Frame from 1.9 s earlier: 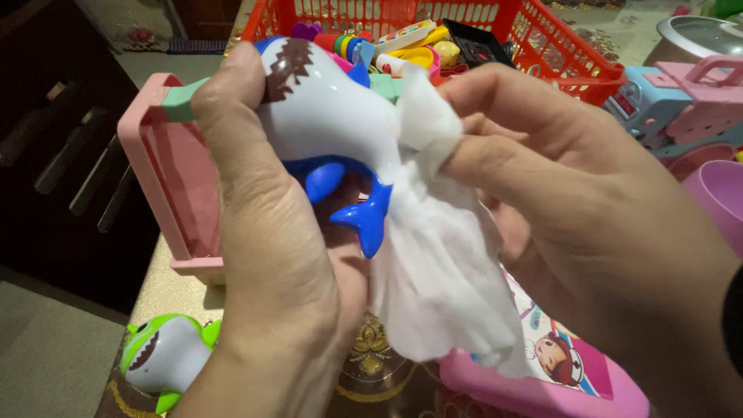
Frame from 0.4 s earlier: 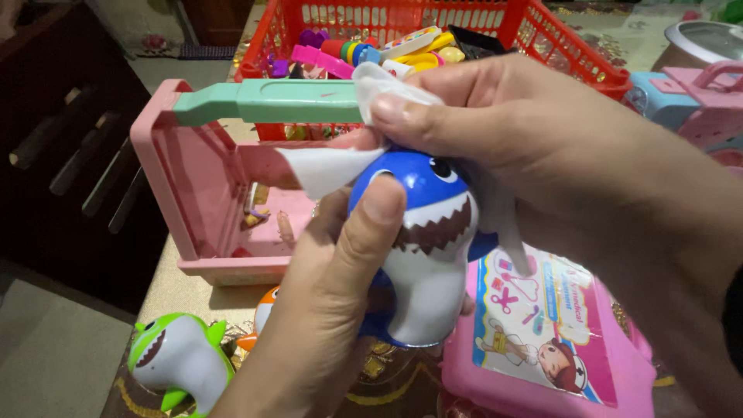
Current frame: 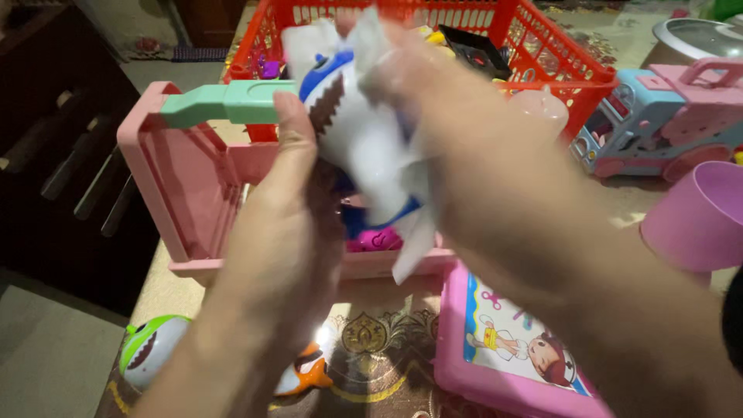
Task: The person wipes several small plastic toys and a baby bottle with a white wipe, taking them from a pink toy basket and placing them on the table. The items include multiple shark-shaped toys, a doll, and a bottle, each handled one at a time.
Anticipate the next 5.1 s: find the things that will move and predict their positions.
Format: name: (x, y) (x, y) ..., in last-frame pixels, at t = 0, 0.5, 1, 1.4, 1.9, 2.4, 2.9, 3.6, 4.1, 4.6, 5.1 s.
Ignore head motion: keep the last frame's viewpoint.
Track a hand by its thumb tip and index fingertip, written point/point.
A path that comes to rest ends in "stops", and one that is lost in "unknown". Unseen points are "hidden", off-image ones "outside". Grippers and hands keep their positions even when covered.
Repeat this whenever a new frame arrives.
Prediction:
blue shark toy: (358, 142) (310, 221) (363, 321) (358, 328) (350, 338) stops
white wipe: (389, 116) (342, 220) (418, 243) (410, 268) (447, 270) (419, 306) (491, 326) outside hidden hidden hidden
small clear dome night light with plug: hidden hidden (317, 210) (317, 210) (317, 210) (315, 208) (489, 147) hidden hidden hidden hidden
left hand: (293, 90)/(380, 94) (294, 171)/(324, 175) (389, 327)/(345, 257) (383, 331)/(341, 252) (303, 204)/(293, 190) (321, 221)/(305, 194) (477, 137)/(468, 153) unknown
right hand: (409, 73)/(369, 48) (305, 235)/(299, 214) (427, 208)/(412, 205) (408, 222)/(393, 213) (457, 193)/(409, 218) (394, 241)/(378, 259) (479, 256)/(455, 257) outside unknown

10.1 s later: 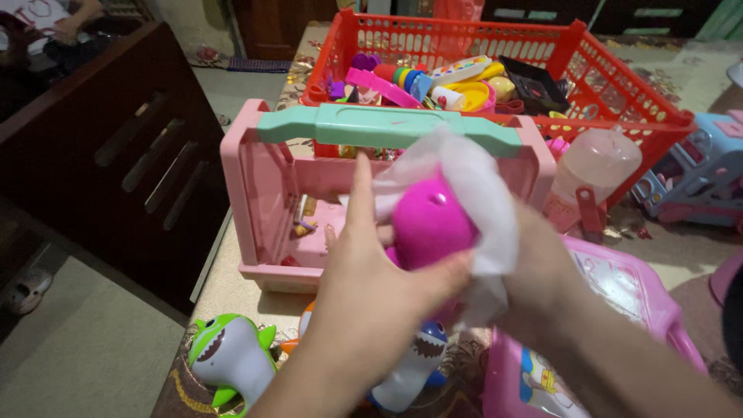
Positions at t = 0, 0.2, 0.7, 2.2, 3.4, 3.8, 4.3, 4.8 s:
white wipe: (476, 203) (448, 230) (392, 253) (450, 262) (460, 293) (505, 242) (440, 181) (422, 195)
pink shark toy: (432, 230) (408, 238) (370, 206) (383, 199) (427, 274) (455, 254) (397, 197) (408, 200)
left hand: (475, 262)/(369, 151) (437, 223)/(398, 171) (320, 159)/(406, 169) (406, 163)/(382, 139) (400, 163)/(468, 172) (426, 158)/(477, 169) (404, 162)/(420, 186) (374, 132)/(431, 143)
right hand: (445, 199)/(406, 177) (425, 216)/(409, 186) (415, 229)/(421, 149) (457, 202)/(423, 208) (433, 151)/(409, 159) (490, 135)/(447, 160) (466, 150)/(450, 147) (477, 155)/(436, 171)

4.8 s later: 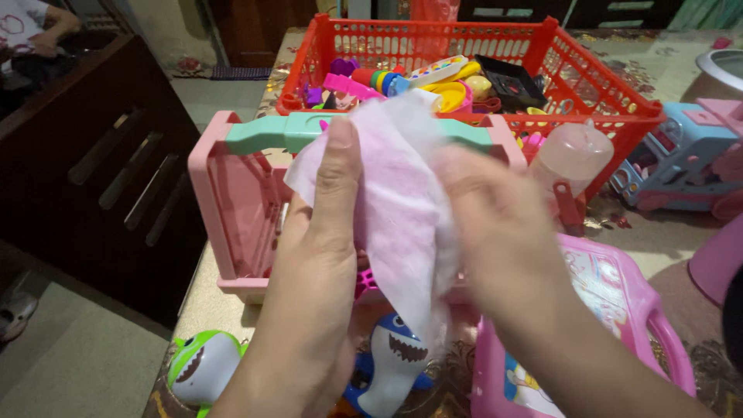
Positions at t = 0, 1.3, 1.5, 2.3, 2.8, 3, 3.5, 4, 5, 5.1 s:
white wipe: (389, 203) (401, 216) (407, 222) (471, 183) (492, 133) (396, 124) (454, 186) (484, 165) (340, 199) (403, 185)
pink shark toy: (371, 209) (418, 159) (370, 188) (415, 206) (392, 184) (415, 266) (400, 192) (429, 197) (300, 176) (305, 181)
left hand: (330, 145)/(395, 152) (343, 149)/(423, 137) (336, 154)/(407, 147) (370, 142)/(429, 150) (299, 126)/(421, 143) (339, 136)/(434, 140) (355, 129)/(430, 153) (340, 153)/(405, 146) (202, 138)/(248, 134) (203, 129)/(244, 120)
right hand: (443, 162)/(405, 178) (374, 158)/(361, 131) (402, 159)/(369, 158) (494, 110)/(475, 116) (562, 92)/(509, 94) (405, 170)/(372, 115) (468, 120)/(424, 166) (505, 84)/(436, 107) (391, 256)/(362, 173) (412, 205)/(376, 157)

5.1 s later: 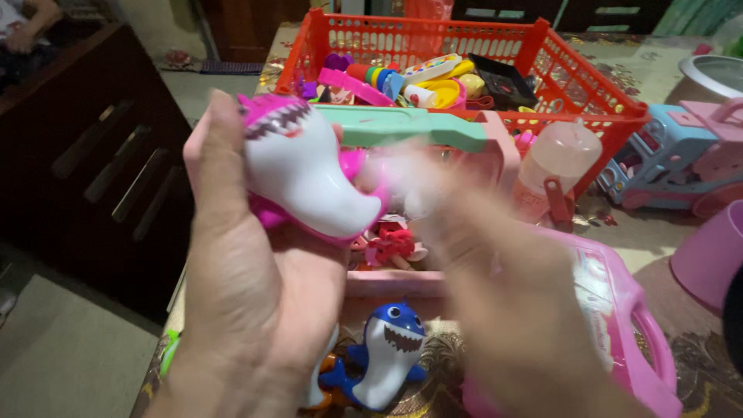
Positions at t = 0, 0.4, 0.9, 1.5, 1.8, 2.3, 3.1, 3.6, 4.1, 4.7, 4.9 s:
white wipe: (404, 176) (465, 345) (452, 337) (438, 329) (500, 330) (487, 332) (467, 335) (425, 353) (430, 343) (379, 331) (375, 328)
pink shark toy: (304, 172) (397, 234) (373, 284) (344, 340) (437, 409) (465, 380) hidden hidden (461, 362) stops
left hand: (203, 113)/(245, 107) (324, 158)/(381, 161) (305, 226)/(346, 215) (347, 302)/(328, 269) outside/(431, 363) (463, 378)/(448, 311) (423, 310)/(434, 320) (381, 312)/(383, 327) (396, 301)/(395, 286) (372, 298)/(379, 288) (371, 297)/(377, 286)
right hand: (413, 196)/(377, 148) (449, 213)/(411, 248) (418, 277)/(438, 321) (414, 273)/(405, 265) (465, 271)/(452, 275) (500, 350)/(496, 336) (474, 309)/(454, 292) (462, 300)/(450, 292) (476, 266)/(419, 269) (413, 249)/(410, 230) (417, 249)/(403, 222)

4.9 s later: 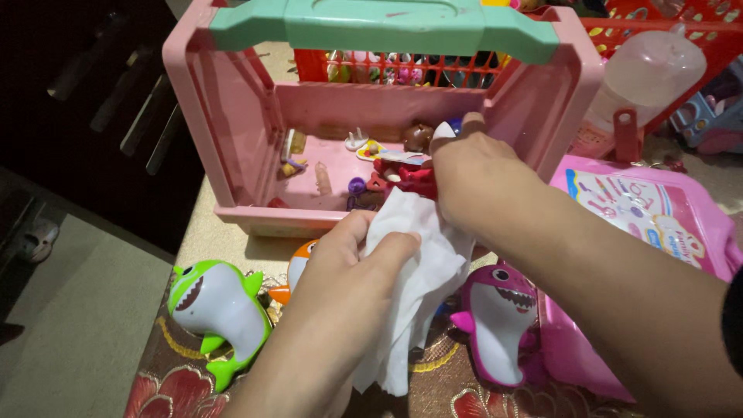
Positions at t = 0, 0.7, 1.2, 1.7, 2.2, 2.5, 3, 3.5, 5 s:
white wipe: (412, 279) (460, 307) outside outside outside outside outside outside outside
small yellow animal figurine: (481, 178) (489, 183) outside outside outside (703, 160) stops
left hand: (410, 244)/(415, 233) (429, 198)/(443, 211) outside outside outside outside outside/(741, 173) outside/(735, 183) outside
right hand: (458, 193)/(442, 162) (473, 219)/(492, 169) outside outside outside outside (655, 6)/(624, 4) (591, 43)/(568, 58) unknown

